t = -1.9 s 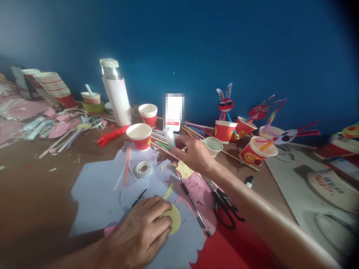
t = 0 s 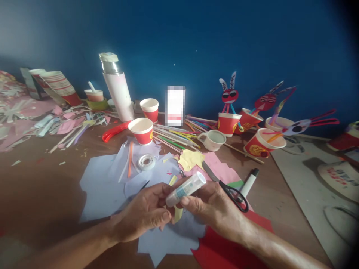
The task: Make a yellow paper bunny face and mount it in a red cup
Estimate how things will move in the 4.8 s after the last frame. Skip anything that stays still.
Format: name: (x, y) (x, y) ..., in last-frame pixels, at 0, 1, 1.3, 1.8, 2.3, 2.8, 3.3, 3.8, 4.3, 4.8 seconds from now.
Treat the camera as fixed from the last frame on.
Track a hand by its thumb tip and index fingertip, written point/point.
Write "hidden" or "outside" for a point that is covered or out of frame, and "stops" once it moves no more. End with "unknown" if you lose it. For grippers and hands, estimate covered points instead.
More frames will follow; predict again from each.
white glue stick: (186, 190) (186, 184) (186, 182) (181, 187) (181, 190) (184, 195) (183, 191) (180, 183) (180, 187) (201, 170)
translucent glue stick cap: (170, 201) (146, 189) hidden hidden hidden hidden hidden hidden hidden (167, 194)
left hand: (173, 215)/(178, 202) (156, 195)/(155, 199) (167, 198)/(172, 194) (182, 185)/(185, 190) (178, 192)/(184, 188) (183, 196)/(187, 190) (182, 192)/(185, 185) (180, 186)/(183, 183) (182, 193)/(184, 181) (182, 197)/(189, 176)

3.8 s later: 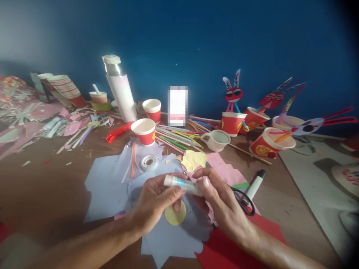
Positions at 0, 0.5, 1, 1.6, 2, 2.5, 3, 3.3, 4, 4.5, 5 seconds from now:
white glue stick: (183, 185) (183, 189) (204, 171) (204, 171) (204, 178) (206, 177) (206, 178) (203, 180) (197, 205) (194, 209) (197, 218)
round yellow paper bunny face: (176, 213) (176, 213) (176, 213) (176, 213) (180, 208) (188, 202) (184, 216) (185, 214) (179, 213) (173, 214) (173, 215)
left hand: (182, 188)/(186, 185) (184, 195)/(187, 183) (185, 199)/(191, 177) (163, 212)/(176, 212) (165, 217)/(168, 224) (172, 197)/(168, 207) (172, 229)/(172, 236) (172, 224)/(178, 229) (177, 219)/(180, 223) (174, 218)/(179, 222) (176, 218)/(175, 221)
right hand: (198, 178)/(192, 182) (197, 172)/(196, 188) (211, 174)/(207, 166) (206, 164)/(208, 172) (203, 168)/(203, 172) (206, 164)/(203, 172) (206, 166)/(202, 172) (203, 170)/(203, 175) (189, 212)/(190, 202) (189, 213)/(188, 210) (192, 226)/(190, 223)

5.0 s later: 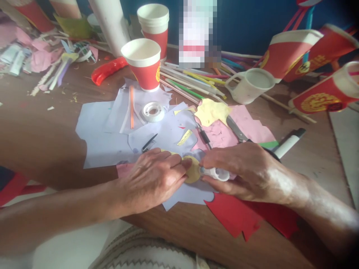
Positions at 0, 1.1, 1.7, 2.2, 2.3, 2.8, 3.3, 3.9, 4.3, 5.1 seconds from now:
white glue stick: (215, 173) (213, 171) (212, 164) (206, 181) (205, 180) (213, 162) (213, 167) (211, 168) (211, 159) (223, 147)
right hand: (207, 180)/(206, 178) (206, 177)/(209, 174) (203, 170)/(204, 164) (198, 189)/(197, 183) (198, 188)/(197, 181) (205, 170)/(204, 161) (204, 176)/(203, 169) (202, 177)/(201, 170) (203, 166)/(200, 154) (219, 148)/(215, 142)

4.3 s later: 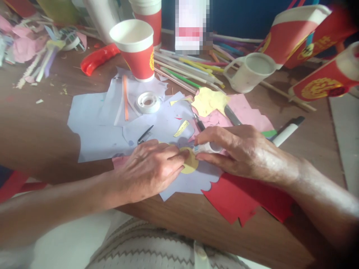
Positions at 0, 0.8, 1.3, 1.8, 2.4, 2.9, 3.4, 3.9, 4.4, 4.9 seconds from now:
white glue stick: (208, 148) (219, 134) (220, 119) (203, 122) (181, 131) (179, 132) (180, 134) (180, 132) (179, 132) (182, 132)
left hand: (181, 161)/(181, 164) (178, 160)/(185, 161) (175, 157)/(187, 147) (164, 138)/(177, 128) (180, 137)/(182, 128) (177, 130)/(178, 126) (178, 133)/(179, 128) (176, 131)/(180, 124) (178, 133)/(181, 127) (177, 130)/(182, 125)
right hand: (200, 155)/(196, 144) (215, 135)/(211, 130) (234, 100)/(224, 115) (212, 122)/(197, 118) (204, 122)/(191, 160) (191, 152)/(197, 154) (190, 151)/(198, 153) (190, 144)/(203, 149) (198, 136)/(200, 166) (191, 145)/(195, 143)

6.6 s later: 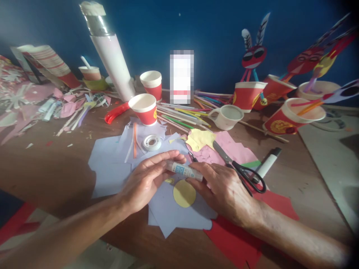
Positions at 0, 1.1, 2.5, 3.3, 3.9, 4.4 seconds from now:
white glue stick: (185, 171) (152, 123) (169, 122) stops
translucent glue stick cap: (171, 166) (142, 116) (168, 114) stops
yellow paper ear strip: hidden (169, 182) (169, 182) (169, 182) (167, 179) (179, 177)
left hand: (169, 160)/(181, 154) (152, 122)/(149, 104) (167, 145)/(171, 143) (177, 167)/(181, 170) (165, 176)/(163, 179) (174, 179)/(172, 182)
right hand: (190, 177)/(192, 169) (189, 184)/(186, 182) (194, 175)/(190, 177) (191, 186)/(191, 183) (192, 179)/(192, 182) (194, 172)/(191, 175)

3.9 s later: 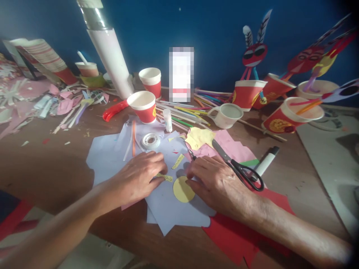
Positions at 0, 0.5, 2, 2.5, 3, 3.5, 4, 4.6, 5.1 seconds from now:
round yellow paper bunny face: (183, 189) (183, 189) (183, 189) (183, 189) (183, 189) (183, 189) (185, 189) (186, 181) (185, 187)
yellow paper ear strip: (165, 177) (178, 176) (193, 165) (201, 165) (197, 168) (189, 182) (194, 171) (204, 172) (204, 175)
left hand: (164, 175)/(162, 178) (173, 178)/(170, 180) (192, 176)/(188, 177) (187, 174)/(185, 174) (184, 172)/(181, 177) (180, 189)/(178, 189) (182, 193)/(184, 191) (177, 186)/(183, 189) (181, 202)/(182, 202)
right hand: (190, 178)/(190, 180) (193, 171)/(190, 173) (188, 173)/(195, 176) (188, 170)/(195, 175) (188, 172)/(190, 172) (191, 182)/(196, 191) (196, 170)/(204, 182) (198, 166)/(213, 181) (202, 171)/(212, 185)

